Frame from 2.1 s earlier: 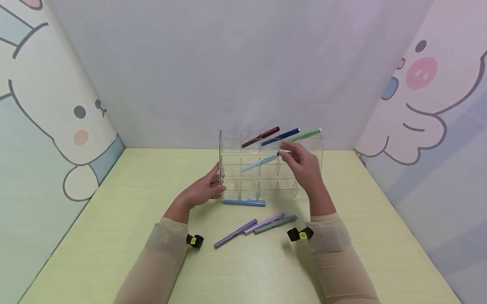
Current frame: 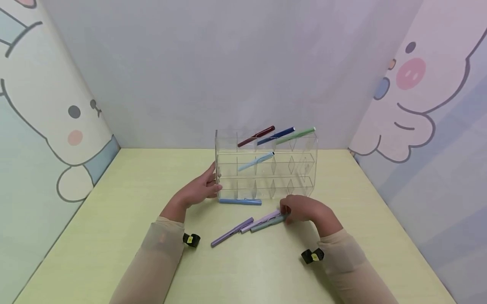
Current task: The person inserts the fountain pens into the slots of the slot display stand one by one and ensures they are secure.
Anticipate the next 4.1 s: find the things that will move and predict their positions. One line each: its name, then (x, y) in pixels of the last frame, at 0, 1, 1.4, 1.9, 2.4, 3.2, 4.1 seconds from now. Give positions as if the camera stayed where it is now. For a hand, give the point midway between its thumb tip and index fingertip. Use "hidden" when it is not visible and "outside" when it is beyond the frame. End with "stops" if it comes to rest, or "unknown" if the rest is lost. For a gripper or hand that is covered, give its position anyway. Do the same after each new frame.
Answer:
gray-green fountain pen: (271, 222) (275, 210) (283, 194) (291, 180) (294, 177) (295, 158) (290, 156)
right hand: (286, 222) (293, 206) (301, 188) (307, 174) (313, 170) (314, 158) (305, 150)

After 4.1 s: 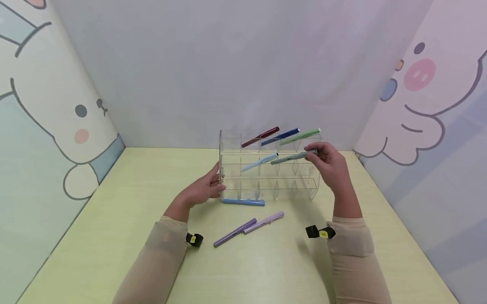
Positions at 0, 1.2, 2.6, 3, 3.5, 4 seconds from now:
gray-green fountain pen: (294, 157) (281, 161) stops
right hand: (310, 151) (296, 155) (292, 157) (292, 157) (299, 150) (318, 143)

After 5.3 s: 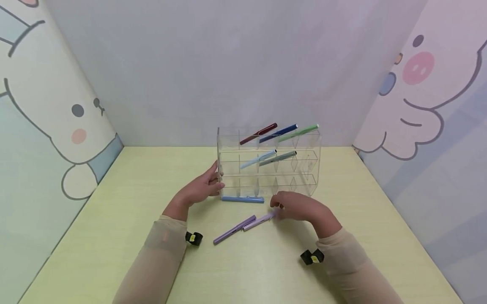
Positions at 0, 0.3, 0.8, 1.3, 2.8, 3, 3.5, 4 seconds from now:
pale lilac fountain pen: (263, 220) (263, 219) (264, 219) (267, 213) (324, 156) (324, 153) (309, 157) (300, 157)

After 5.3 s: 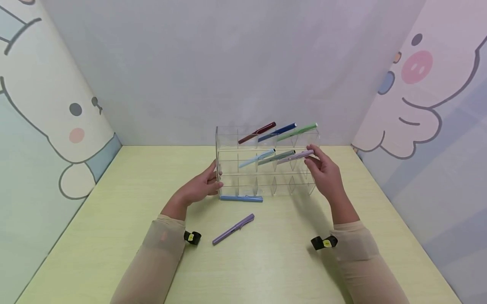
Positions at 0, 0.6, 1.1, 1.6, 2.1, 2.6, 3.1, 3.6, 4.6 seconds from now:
purple fountain pen: (234, 229) (234, 229) (234, 229) (234, 229) (234, 229) (233, 229) (234, 228) (239, 216) (275, 170)
right hand: (310, 152) (311, 152) (325, 147) (309, 151) (256, 196) (245, 225) (250, 226) (253, 207) (295, 168)

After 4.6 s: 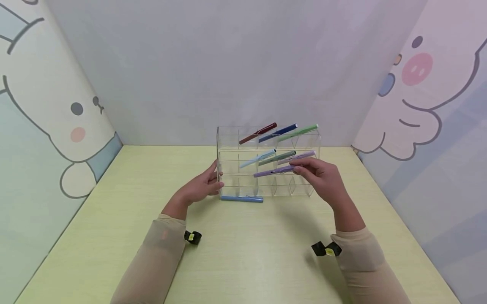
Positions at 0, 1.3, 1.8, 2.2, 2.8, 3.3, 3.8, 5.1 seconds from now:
purple fountain pen: (276, 171) (257, 183) stops
medium blue fountain pen: (242, 198) (242, 198) (242, 198) (242, 198) (242, 198) (242, 198) (242, 198) (250, 210)
right hand: (296, 169) (271, 184) (268, 183) (268, 183) (268, 183) (277, 174) (260, 200) (269, 210)

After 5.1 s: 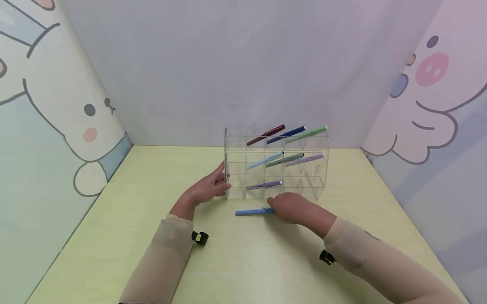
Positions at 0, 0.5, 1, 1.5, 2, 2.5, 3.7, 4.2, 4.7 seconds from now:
medium blue fountain pen: (257, 212) (265, 202) (281, 187) (296, 178) (314, 173) (307, 176) (284, 185) stops
right hand: (276, 212) (277, 201) (295, 182) (313, 175) (330, 172) (321, 176) (294, 186) stops

